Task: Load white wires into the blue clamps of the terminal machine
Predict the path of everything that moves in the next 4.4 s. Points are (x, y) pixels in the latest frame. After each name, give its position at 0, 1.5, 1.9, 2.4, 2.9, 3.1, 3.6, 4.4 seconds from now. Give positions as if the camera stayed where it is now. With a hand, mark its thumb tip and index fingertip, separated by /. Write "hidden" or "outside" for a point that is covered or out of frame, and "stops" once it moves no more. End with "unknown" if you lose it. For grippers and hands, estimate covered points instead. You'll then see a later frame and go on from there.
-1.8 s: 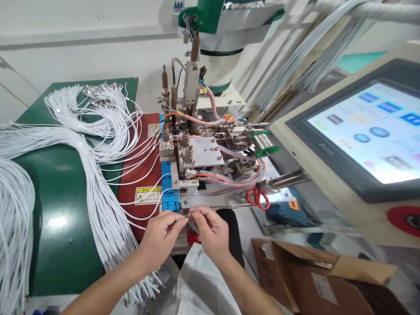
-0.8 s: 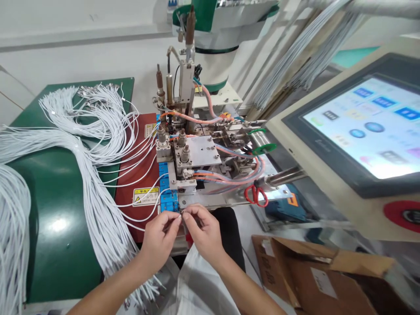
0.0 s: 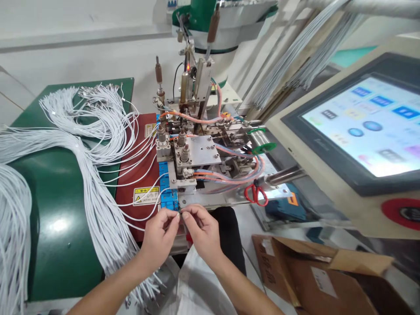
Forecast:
white wire: (175, 217) (174, 216) (175, 214) (170, 207) (170, 207) (171, 207) (156, 196) (156, 196)
white wire: hidden hidden hidden hidden hidden hidden (139, 240) (181, 217)
left hand: (177, 217)/(179, 220) (176, 218)/(178, 205) (174, 215)/(172, 203) (164, 209)/(168, 209) (162, 209)/(168, 210) (162, 213)/(167, 211) (147, 255)/(145, 261) (176, 222)/(186, 212)
right hand: (185, 212)/(182, 215) (183, 211)/(182, 216) (185, 211)/(184, 218) (184, 206)/(183, 211) (182, 199)/(184, 211) (182, 199)/(185, 212) (204, 196)/(200, 210) (196, 209)/(187, 211)

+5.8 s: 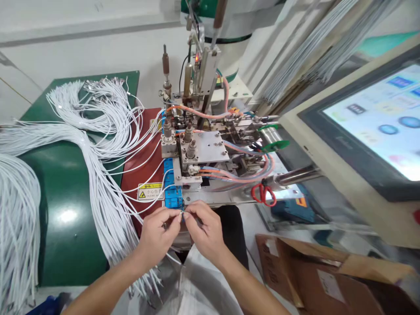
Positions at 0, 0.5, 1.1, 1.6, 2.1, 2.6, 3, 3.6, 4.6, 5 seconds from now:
white wire: (178, 214) (179, 213) (176, 203) (175, 204) (176, 203) (175, 204) (161, 190) stops
white wire: (173, 258) (173, 258) (173, 258) (173, 258) (173, 258) (173, 258) (161, 242) (181, 221) (182, 213) (180, 212)
left hand: (179, 217)/(184, 216) (179, 216)/(183, 211) (166, 207)/(173, 206) (165, 204)/(172, 204) (162, 207)/(170, 208) (165, 209)/(171, 206) (160, 231)/(161, 225) (187, 221)/(189, 214) (182, 214)/(186, 211) (180, 213)/(185, 214)
right hand: (188, 212)/(185, 220) (186, 210)/(185, 215) (189, 203)/(188, 208) (188, 201)/(187, 204) (188, 199)/(186, 206) (186, 195)/(189, 208) (216, 192)/(208, 203) (195, 213)/(192, 217) (189, 209)/(188, 214) (187, 209)/(186, 213)

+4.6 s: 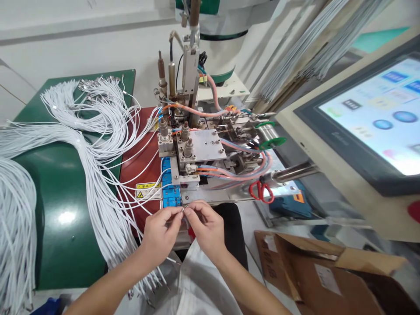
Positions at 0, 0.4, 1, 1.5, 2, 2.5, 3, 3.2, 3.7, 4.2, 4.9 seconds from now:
white wire: (178, 213) (177, 212) (178, 216) (176, 212) (177, 210) (175, 204) (175, 203) (174, 203) (174, 202) (159, 191) (159, 191)
left hand: (179, 213)/(184, 211) (178, 212)/(183, 213) (178, 217)/(181, 222) (178, 213)/(181, 208) (177, 212)/(181, 202) (164, 209)/(171, 207) (163, 203)/(171, 204) (164, 203)/(171, 205) (164, 206)/(167, 207) (162, 218)/(166, 213) (176, 222)/(184, 214)
right hand: (187, 209)/(185, 213) (185, 208)/(184, 213) (187, 211)/(185, 219) (185, 208)/(182, 210) (185, 206)/(184, 212) (187, 202)/(185, 208) (186, 199)/(185, 207) (182, 197)/(184, 205) (184, 195)/(189, 208) (207, 190)/(201, 202) (199, 210)/(194, 211)

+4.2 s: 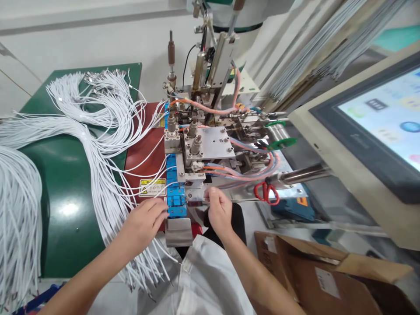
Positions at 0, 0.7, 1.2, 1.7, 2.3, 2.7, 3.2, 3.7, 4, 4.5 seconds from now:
white wire: hidden (191, 212) (188, 208) (187, 208) (185, 210) (185, 209) (183, 208) (180, 203) (179, 201) (179, 199)
left hand: (166, 214)/(170, 210) (181, 219)/(188, 212) (188, 211)/(193, 209) (187, 210)/(193, 210) (184, 212)/(186, 214) (185, 212)/(188, 214) (184, 211)/(186, 203) (175, 206)/(179, 200) (171, 201)/(176, 203) (170, 199)/(175, 203)
right hand: (212, 188)/(206, 200) (205, 208)/(199, 209) (199, 209)/(195, 209) (196, 207)/(192, 210) (193, 210)/(188, 215) (194, 206)/(191, 209) (192, 206)/(190, 210) (190, 198)/(189, 203) (191, 199)/(189, 204) (189, 194)/(189, 202)

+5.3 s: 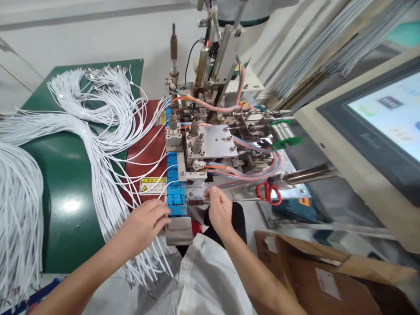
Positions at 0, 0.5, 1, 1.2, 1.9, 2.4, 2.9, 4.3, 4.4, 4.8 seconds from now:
white wire: hidden (161, 259) (182, 236) (192, 209) (191, 206) (189, 205) (189, 205) (186, 205) (186, 205) (180, 198)
left hand: (167, 218)/(171, 216) (163, 249)/(161, 251) (172, 232)/(174, 237) (179, 213)/(184, 211) (190, 208)/(196, 207) (189, 207)/(195, 208) (189, 206)/(192, 208) (186, 205)/(187, 194) (186, 205)/(186, 193) (169, 200)/(176, 200)
right hand: (213, 187)/(206, 200) (216, 197)/(210, 211) (219, 202)/(210, 214) (221, 212)/(205, 206) (200, 207)/(197, 208) (198, 203)/(193, 206) (197, 204)/(195, 209) (195, 203)/(192, 208) (195, 202)/(192, 207) (192, 198)/(190, 203)

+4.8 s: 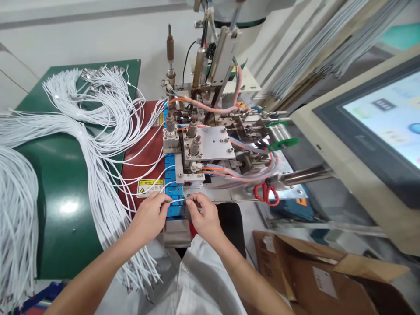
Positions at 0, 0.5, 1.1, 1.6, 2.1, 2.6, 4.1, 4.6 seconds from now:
white wire: (177, 200) (177, 201) (177, 201) (161, 190) stops
white wire: hidden hidden hidden (143, 233) (190, 214) (187, 210) (180, 207) (178, 210)
left hand: (167, 202)/(173, 203) (166, 201)/(173, 202) (165, 207)/(172, 205) (145, 243)/(143, 251) (186, 218)/(191, 211) (187, 215)/(193, 210) (180, 210)/(184, 208) (180, 210)/(185, 212)
right hand: (189, 200)/(188, 205) (188, 196)/(188, 204) (191, 191)/(192, 204) (215, 189)/(207, 203) (200, 210)/(196, 210) (195, 209)/(192, 211) (189, 205)/(184, 209) (186, 207)/(182, 209)

